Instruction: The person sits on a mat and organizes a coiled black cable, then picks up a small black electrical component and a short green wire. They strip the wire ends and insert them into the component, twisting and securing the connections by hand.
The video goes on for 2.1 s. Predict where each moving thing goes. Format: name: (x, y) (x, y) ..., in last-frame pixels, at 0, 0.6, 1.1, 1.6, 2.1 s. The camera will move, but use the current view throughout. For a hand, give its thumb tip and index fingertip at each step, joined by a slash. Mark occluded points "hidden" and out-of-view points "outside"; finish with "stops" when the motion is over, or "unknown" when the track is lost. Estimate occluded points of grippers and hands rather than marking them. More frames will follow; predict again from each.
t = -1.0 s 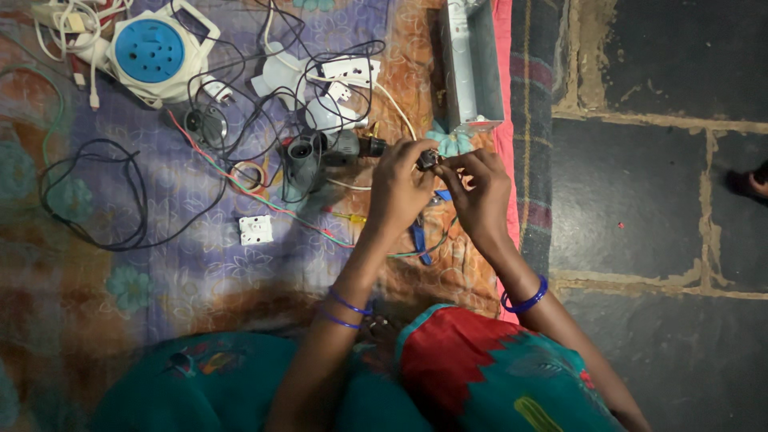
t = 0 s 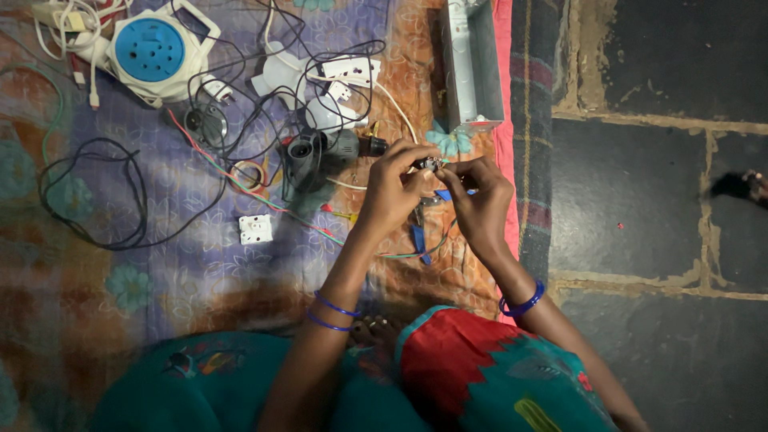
left hand: (425, 174)/(436, 151) (425, 173)/(434, 148) (417, 175)/(435, 156) (414, 183)/(421, 170) (416, 180)/(420, 169)
right hand: (442, 172)/(451, 172) (447, 168)/(470, 172) (446, 171)/(462, 174) (437, 185)/(441, 172) (437, 191)/(440, 174)

